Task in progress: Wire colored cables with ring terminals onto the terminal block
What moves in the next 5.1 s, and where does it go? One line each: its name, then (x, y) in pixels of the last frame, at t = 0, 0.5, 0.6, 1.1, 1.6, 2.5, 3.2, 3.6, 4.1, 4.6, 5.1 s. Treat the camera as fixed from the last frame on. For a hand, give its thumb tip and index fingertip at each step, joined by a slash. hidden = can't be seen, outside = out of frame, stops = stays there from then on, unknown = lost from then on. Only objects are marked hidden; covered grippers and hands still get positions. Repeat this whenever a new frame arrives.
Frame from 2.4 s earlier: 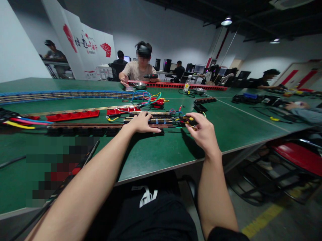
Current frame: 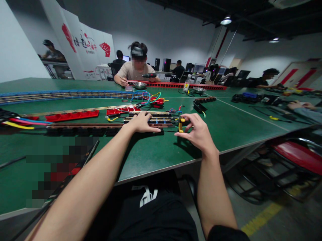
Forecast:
yellow-handled pliers: (181, 123) (184, 123) (184, 123) (185, 122) (187, 121) (194, 123) (192, 123) (192, 126) (190, 136) (185, 140) (186, 140)
right hand: (176, 133)/(180, 118) (176, 131)/(186, 117) (176, 130)/(186, 117) (178, 128)/(184, 115) (184, 127)/(186, 113) (188, 129)/(190, 114) (188, 128)/(188, 116) (190, 132)/(185, 121) (191, 140)/(179, 132) (192, 146)/(173, 140) (193, 146)/(175, 138)

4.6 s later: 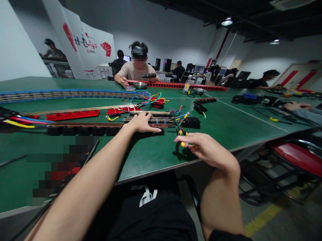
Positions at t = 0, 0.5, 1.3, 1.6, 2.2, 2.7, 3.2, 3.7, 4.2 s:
yellow-handled pliers: (185, 141) (186, 140) (193, 132) (196, 131) (198, 127) (205, 121) (193, 119) (193, 117) (191, 116)
right hand: (192, 147)/(174, 141) (193, 147)/(175, 138) (189, 142)/(187, 124) (190, 141)/(193, 125) (192, 134)/(196, 122) (200, 126)/(205, 113) (189, 122)/(193, 111) (191, 121)/(195, 107) (191, 122)/(194, 105)

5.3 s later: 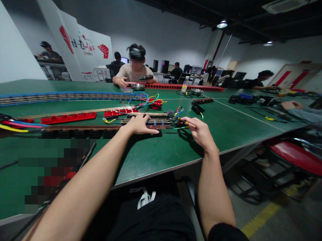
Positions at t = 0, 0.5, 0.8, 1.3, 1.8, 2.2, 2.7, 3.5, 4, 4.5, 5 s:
yellow-handled pliers: (185, 123) (184, 123) (184, 122) (184, 121) (185, 120) (185, 121) (191, 119) (190, 114) (187, 116) stops
right hand: (191, 126)/(181, 119) (194, 130)/(180, 122) (194, 130)/(179, 122) (187, 126)/(182, 117) (187, 123)/(185, 113) (187, 126)/(183, 112) (197, 121)/(197, 109) (192, 117)/(198, 104) (187, 120)/(192, 107) (188, 120)/(193, 106) (187, 122)/(190, 108)

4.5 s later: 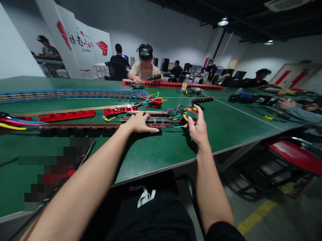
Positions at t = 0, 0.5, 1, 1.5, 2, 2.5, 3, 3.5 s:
yellow-handled pliers: (188, 114) (186, 115) (185, 114) (186, 113) (184, 113) (183, 116) (175, 119) (171, 118)
right hand: (189, 119)/(194, 105) (187, 121)/(190, 107) (186, 119)/(187, 105) (188, 117)/(188, 103) (185, 115)/(182, 107) (184, 121)/(176, 113) (180, 121)/(169, 119) (176, 122)/(165, 120)

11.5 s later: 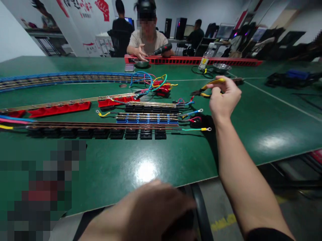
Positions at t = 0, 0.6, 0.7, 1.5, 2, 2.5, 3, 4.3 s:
yellow-handled pliers: (207, 89) (204, 92) (203, 91) (192, 90) (167, 90) (168, 93) (168, 91) (161, 91)
right hand: (215, 89)/(214, 78) (212, 91)/(210, 80) (211, 92)/(209, 80) (198, 95)/(202, 78) (173, 87)/(177, 86) (172, 92)/(175, 91) (172, 90)/(175, 90) (157, 104)/(161, 89)

